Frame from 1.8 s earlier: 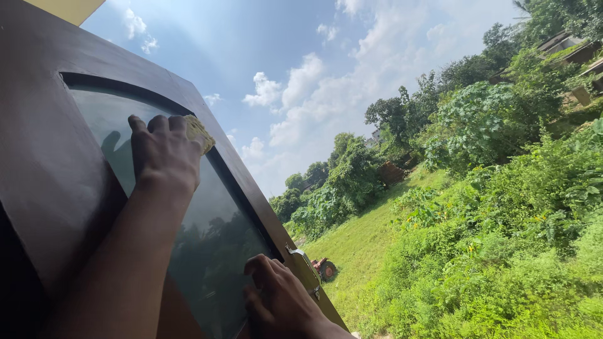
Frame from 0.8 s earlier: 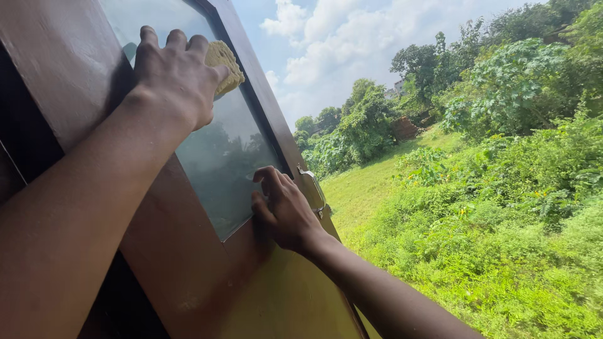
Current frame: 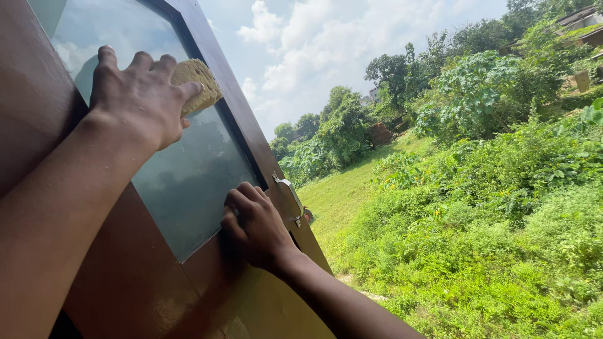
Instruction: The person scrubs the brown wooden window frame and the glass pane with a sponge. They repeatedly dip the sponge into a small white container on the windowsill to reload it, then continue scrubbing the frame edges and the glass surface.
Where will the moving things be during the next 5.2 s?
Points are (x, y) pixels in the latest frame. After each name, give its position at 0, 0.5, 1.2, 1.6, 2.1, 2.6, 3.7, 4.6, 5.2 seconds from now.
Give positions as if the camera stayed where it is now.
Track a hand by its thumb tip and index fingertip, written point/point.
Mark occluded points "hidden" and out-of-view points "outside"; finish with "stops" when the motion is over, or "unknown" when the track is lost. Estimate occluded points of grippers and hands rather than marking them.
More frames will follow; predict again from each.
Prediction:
yellow sponge: (194, 87) (229, 147) (223, 164) (194, 131) (204, 157) (168, 122) (157, 95) (176, 107) (228, 186)
left hand: (180, 119)/(196, 88) (204, 178)/(226, 152) (205, 193)/(226, 168) (174, 164)/(198, 136) (177, 195)/(205, 167) (151, 164)/(173, 125) (145, 139)/(158, 95) (158, 149)/(177, 110) (201, 225)/(228, 190)
right hand: (226, 212)/(231, 209) (226, 218)/(228, 213) (242, 219)/(243, 208) (238, 220)/(243, 212) (239, 220)/(244, 210) (239, 221)/(244, 211) (241, 219)/(247, 209) stops

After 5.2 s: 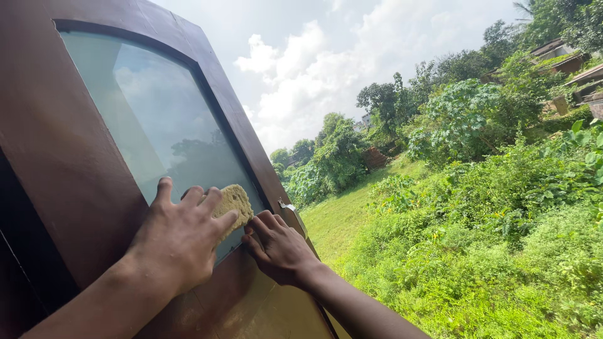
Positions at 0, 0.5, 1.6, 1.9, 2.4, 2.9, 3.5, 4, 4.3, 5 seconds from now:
yellow sponge: (231, 206) (159, 95) (182, 104) (245, 181) (188, 106) (223, 133) (243, 157) (183, 95) (241, 159) (174, 91)
left hand: (206, 243)/(231, 210) (153, 128)/(162, 94) (171, 126)/(182, 101) (222, 200)/(243, 181) (169, 128)/(182, 110) (197, 162)/(221, 134) (220, 177)/(239, 156) (162, 116)/(178, 93) (211, 182)/(239, 154) (153, 120)/(167, 91)

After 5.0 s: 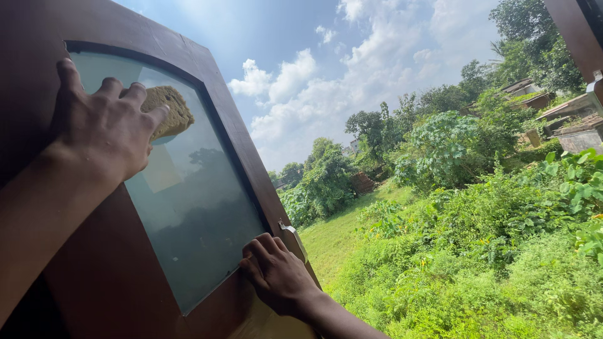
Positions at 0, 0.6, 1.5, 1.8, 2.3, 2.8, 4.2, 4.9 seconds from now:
yellow sponge: (167, 112) (223, 203) (210, 172) (242, 214) (176, 125) (235, 206) (260, 212) (245, 227)
left hand: (142, 141)/(160, 112) (192, 238)/(218, 199) (188, 215)/(203, 177) (216, 251)/(241, 213) (153, 158)/(172, 125) (211, 247)/(226, 209) (238, 252)/(253, 213) (228, 278)/(239, 236)
right hand: (243, 261)/(249, 256) (247, 261)/(252, 254) (251, 258)/(257, 251) (252, 258)/(257, 252) (252, 258)/(257, 252) (251, 259)/(256, 253) (252, 259)/(257, 247) (267, 239)/(266, 228)

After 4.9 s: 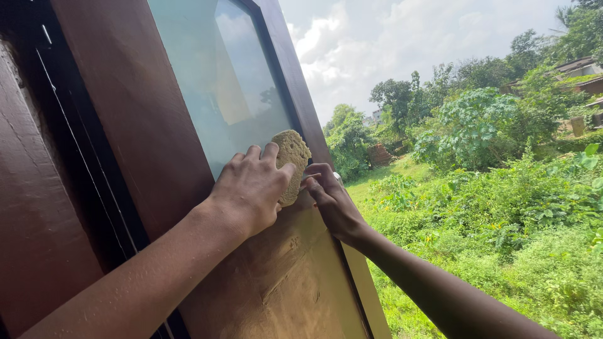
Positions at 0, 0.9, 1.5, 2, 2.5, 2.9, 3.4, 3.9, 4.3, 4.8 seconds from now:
yellow sponge: (289, 165) (295, 204) (289, 239) (314, 203) (332, 233) (324, 226) (300, 223) (299, 240) (279, 268) (296, 246)
left hand: (273, 207)/(283, 173) (242, 233)/(247, 231) (242, 235)/(249, 224) (245, 244)/(254, 233) (244, 247)/(253, 236) (248, 241)/(252, 231) (250, 238)/(247, 229) (247, 235)/(247, 230) (247, 234)/(245, 231) (250, 239)/(247, 234)
right hand: (307, 179)/(305, 171) (284, 210)/(300, 168) (286, 256)/(296, 206) (310, 212)/(320, 175) (329, 244)/(338, 208) (320, 233)/(327, 196) (297, 244)/(302, 197) (292, 251)/(303, 206) (270, 282)/(283, 227) (289, 251)/(305, 211)

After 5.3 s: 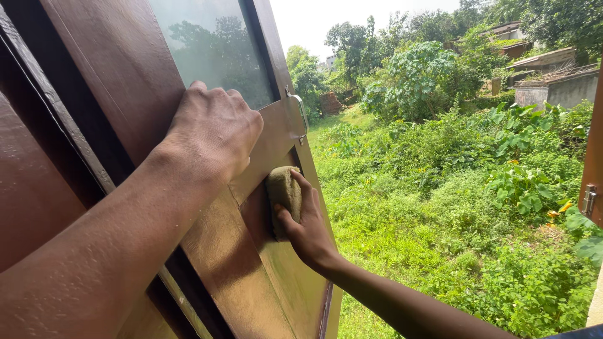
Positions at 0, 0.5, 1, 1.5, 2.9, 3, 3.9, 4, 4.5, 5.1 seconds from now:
yellow sponge: (285, 202) (270, 220) (282, 237) (272, 228) (306, 304) (309, 322) outside outside outside outside
left hand: (235, 151)/(224, 137) (243, 172)/(235, 133) (225, 176)/(238, 135) (231, 187)/(235, 139) (239, 197)/(233, 145) (233, 198)/(224, 154) outside outside outside outside
right hand: (278, 211)/(291, 170) (267, 242)/(274, 189) (278, 252)/(290, 205) (270, 247)/(281, 196) (300, 313)/(312, 274) (303, 327)/(316, 293) outside/(330, 337) outside/(330, 330) outside/(328, 334) outside/(333, 315)

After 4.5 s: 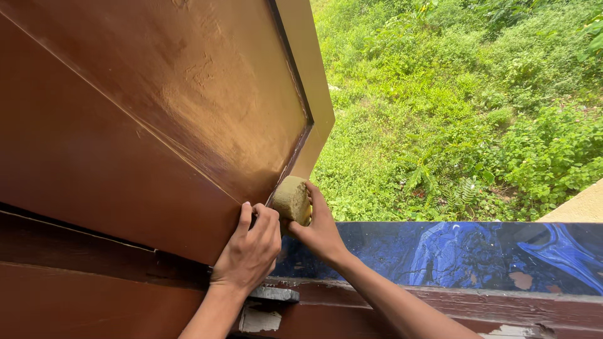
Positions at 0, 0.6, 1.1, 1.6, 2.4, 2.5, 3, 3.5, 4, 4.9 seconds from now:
yellow sponge: (291, 201) (297, 188) (289, 208) (299, 175) (292, 186) (297, 175) (291, 197) (301, 171) (293, 190) (295, 170)
right hand: (290, 224)/(302, 181) (292, 205)/(313, 165) (278, 219)/(304, 182) (295, 174)/(318, 157) (287, 182)/(305, 167) (293, 171)/(310, 158) (284, 199)/(306, 180) (299, 164)/(312, 156) (287, 188)/(307, 170) (290, 175)/(307, 144)

